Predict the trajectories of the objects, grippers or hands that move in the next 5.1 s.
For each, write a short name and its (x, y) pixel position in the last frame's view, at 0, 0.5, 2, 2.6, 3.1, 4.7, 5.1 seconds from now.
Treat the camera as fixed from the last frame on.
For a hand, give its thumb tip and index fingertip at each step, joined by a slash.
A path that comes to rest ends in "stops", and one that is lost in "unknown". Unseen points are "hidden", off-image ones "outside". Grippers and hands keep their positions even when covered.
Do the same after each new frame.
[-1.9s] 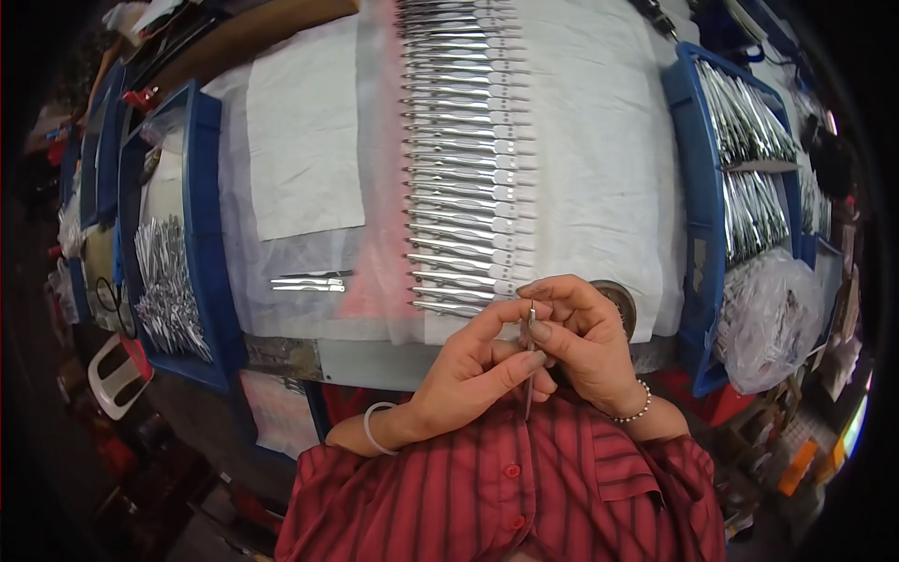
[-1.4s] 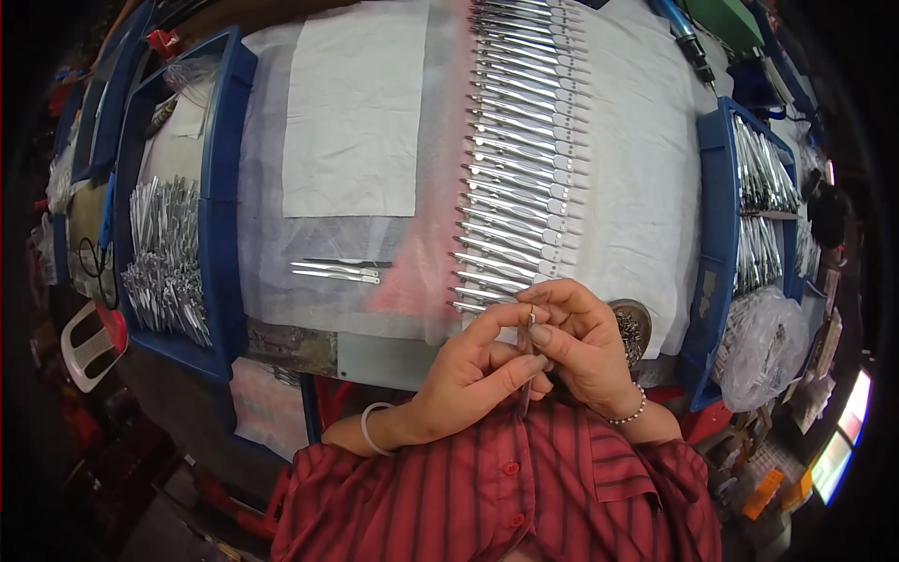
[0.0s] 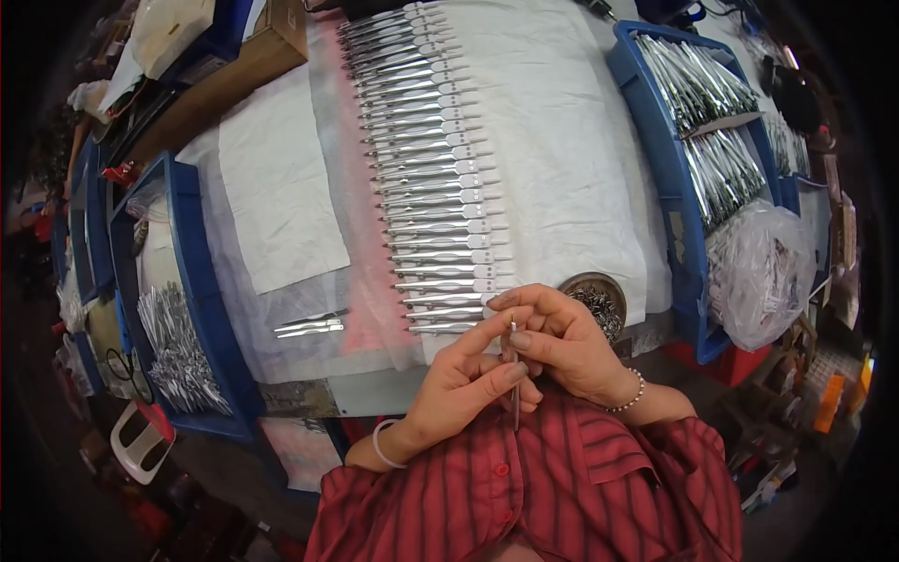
silver metal compass leg: (514, 371) (519, 373) (512, 382) (511, 384) (508, 394) (469, 423) (489, 439)
left hand: (514, 372)/(521, 313) (519, 374)/(525, 315) (510, 381)/(525, 334) (509, 380)/(524, 335) (511, 393)/(523, 351) (458, 429)/(473, 411) (478, 428)/(482, 400)
right hand: (520, 337)/(498, 304) (525, 340)/(502, 309) (515, 348)/(496, 331) (515, 349)/(493, 335) (597, 336)/(585, 305) (761, 267)/(757, 265) (572, 413)/(562, 404)

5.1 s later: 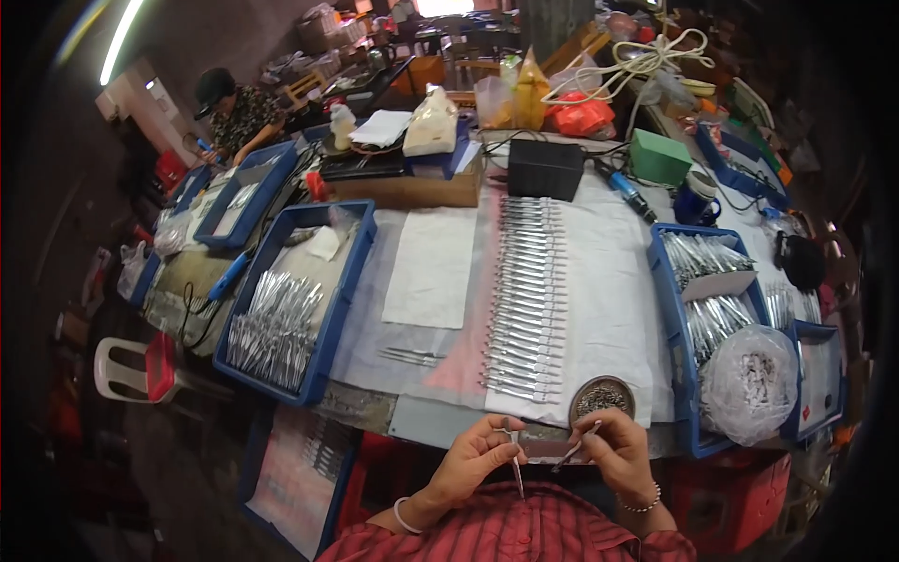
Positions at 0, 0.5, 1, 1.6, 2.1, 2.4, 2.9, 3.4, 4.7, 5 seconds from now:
silver metal compass leg: (515, 465) (528, 463) (518, 463) (535, 475) (528, 463) (526, 462) (525, 461) (533, 478) stops
silver metal compass leg: (577, 445) (553, 475) (538, 478) (541, 473) (534, 464) (533, 463) (530, 460) (532, 489) stops
left hand: (513, 447)/(522, 430) (514, 465)/(523, 457) (509, 472)/(515, 461) (527, 482)/(527, 478) (526, 477)/(527, 472) (549, 481)/(544, 477) (527, 478)/(526, 474) (533, 482)/(532, 478) (531, 466)/(552, 477) (536, 459)/(558, 472)
right hand: (588, 437)/(582, 426) (561, 460)/(555, 462) (546, 466)/(538, 467) (538, 477)/(541, 471) (536, 468)/(538, 464) (557, 466)/(565, 471) (533, 464)/(534, 464) (539, 469)/(540, 467) (542, 469)/(555, 471) (549, 464)/(560, 466)

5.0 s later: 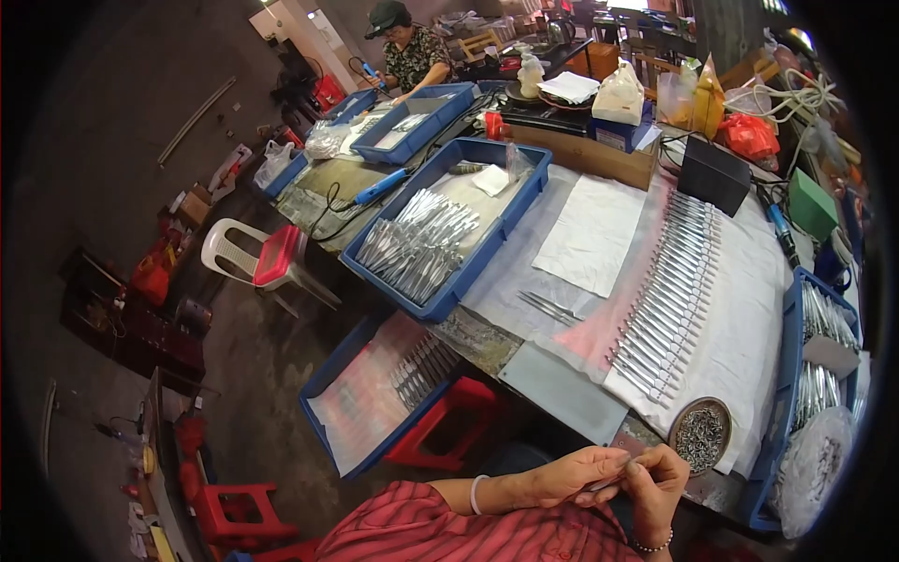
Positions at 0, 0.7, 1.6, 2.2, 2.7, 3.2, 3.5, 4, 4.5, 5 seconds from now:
silver metal compass leg: (605, 481) hidden (603, 469) (605, 477) (601, 475) (600, 475) (598, 475) (591, 461) (575, 456) (558, 452)
silver metal compass leg: (608, 483) hidden (608, 470) (608, 480) (604, 478) (604, 478) (602, 477) (595, 462) (577, 458) (560, 455)
left hand: (623, 454)/(634, 478) (630, 448)/(632, 472) (618, 448)/(623, 468) (616, 455)/(626, 472) (615, 454)/(623, 473) (615, 453)/(629, 465) (612, 454)/(623, 471) (599, 440)/(609, 466) (531, 393)/(552, 415) (524, 398)/(542, 415)
right hand: (632, 465)/(639, 473) (630, 487)/(635, 484) (634, 446)/(635, 450) (631, 455)/(636, 461) (626, 453)/(634, 461) (633, 453)/(627, 456) (634, 452)/(627, 456) (628, 453)/(612, 447) (516, 403)/(510, 414) (515, 396)/(508, 402)

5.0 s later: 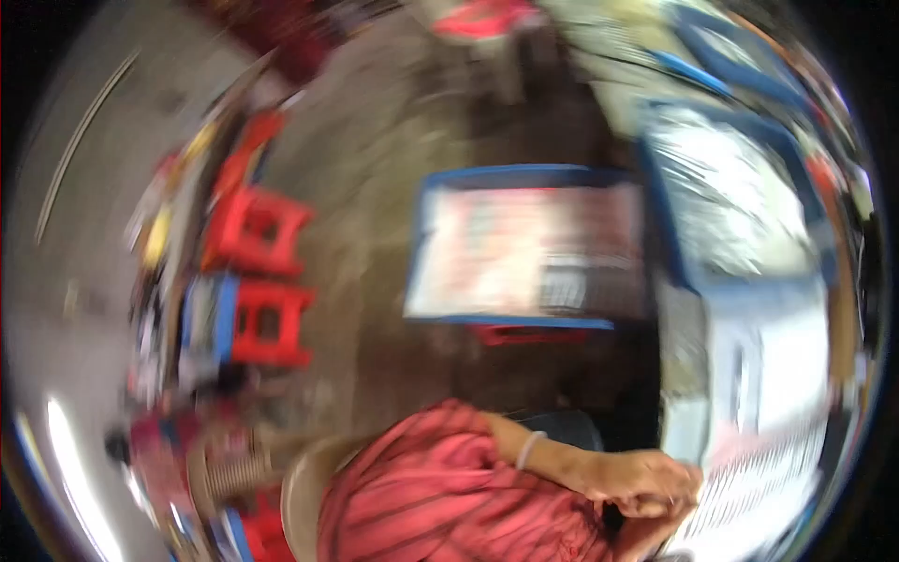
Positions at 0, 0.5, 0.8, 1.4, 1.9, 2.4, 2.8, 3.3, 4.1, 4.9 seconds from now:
silver metal compass leg: (638, 528) (636, 516) (643, 525) (641, 533) (638, 546) (631, 548) (630, 553) (631, 552) hidden hidden
silver metal compass leg: (636, 531) (633, 519) (639, 527) (637, 535) (634, 548) (627, 550) (628, 555) (630, 555) hidden hidden
left hand: (682, 485)/(671, 507) (661, 505)/(629, 516) (664, 513)/(635, 523) (661, 521)/(637, 538) (655, 524)/(638, 541) (652, 526)/(628, 543) (652, 536)/(634, 547) (653, 545)/(634, 557) (651, 523)/(627, 538) (653, 521)/(629, 539)
right hand: (680, 478)/(664, 464) (660, 520)/(649, 501) (663, 534)/(650, 516) (659, 539)/(648, 521) outside/(652, 550) (647, 554)/(644, 552) (647, 555)/(650, 552) (653, 555)/(649, 557) (651, 548)/(650, 545) (651, 552)/(651, 544)

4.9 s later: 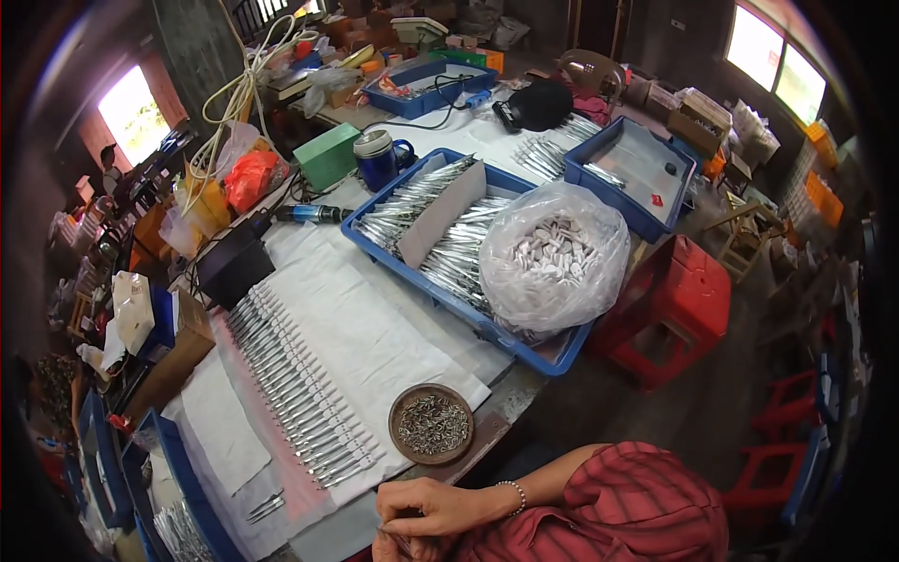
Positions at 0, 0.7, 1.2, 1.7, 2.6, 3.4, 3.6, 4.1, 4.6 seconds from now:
silver metal compass leg: hidden hidden (411, 537) (414, 537) (417, 536) outside outside (384, 561) (382, 556)
silver metal compass leg: hidden hidden (414, 536) (417, 535) (421, 534) outside outside (387, 559) (385, 555)
left hand: (380, 529)/(407, 543) (403, 518)/(425, 519) (391, 521)/(417, 523) (393, 520)/(419, 518) (398, 519)/(424, 522) (364, 553)/(398, 551) (365, 537)/(405, 536) (378, 554)/(418, 548) (354, 545)/(389, 545)
right hand: (392, 530)/(394, 523) (407, 515)/(406, 513) (394, 517)/(399, 516) (398, 515)/(404, 515) (399, 514)/(407, 514) (445, 533)/(436, 532) (453, 544)/(448, 546) outside (447, 541)/(441, 539)

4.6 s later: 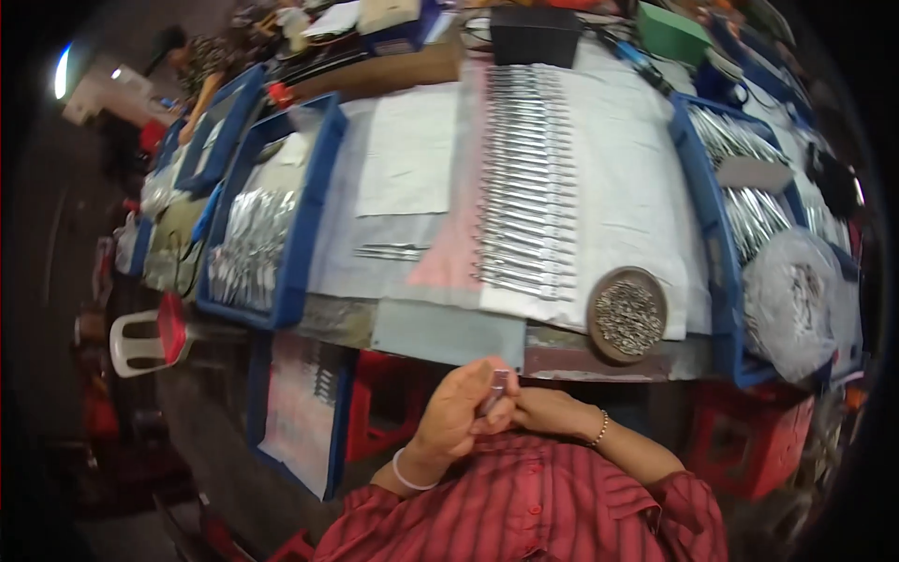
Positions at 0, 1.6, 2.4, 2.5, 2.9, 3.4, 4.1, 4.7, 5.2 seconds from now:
silver metal compass leg: (493, 395) (501, 384) (530, 397) (533, 398) (541, 402) (540, 407) (541, 408) (546, 410) (549, 409)
silver metal compass leg: (497, 396) (505, 385) (535, 398) (537, 399) (544, 404) (544, 410) (545, 411) stops
small white plastic compass head: hidden hidden hidden hidden (750, 339) (588, 374) (571, 375) (565, 383) (570, 386)
left hand: (482, 362)/(508, 389) (491, 351)/(517, 380) (527, 365)/(545, 393) (530, 366)/(547, 393) (540, 370)/(552, 398) (544, 374)/(555, 409) (545, 375)/(561, 408) (554, 376)/(567, 402) (557, 378)/(571, 405)
right hand: (504, 416)/(499, 408) (794, 346)/(795, 334) (807, 288)/(812, 279) (809, 293)/(815, 283) (758, 357)/(766, 340) (598, 386)/(600, 367) (585, 383)/(585, 363) (579, 388)/(568, 366) (619, 318)/(611, 329)

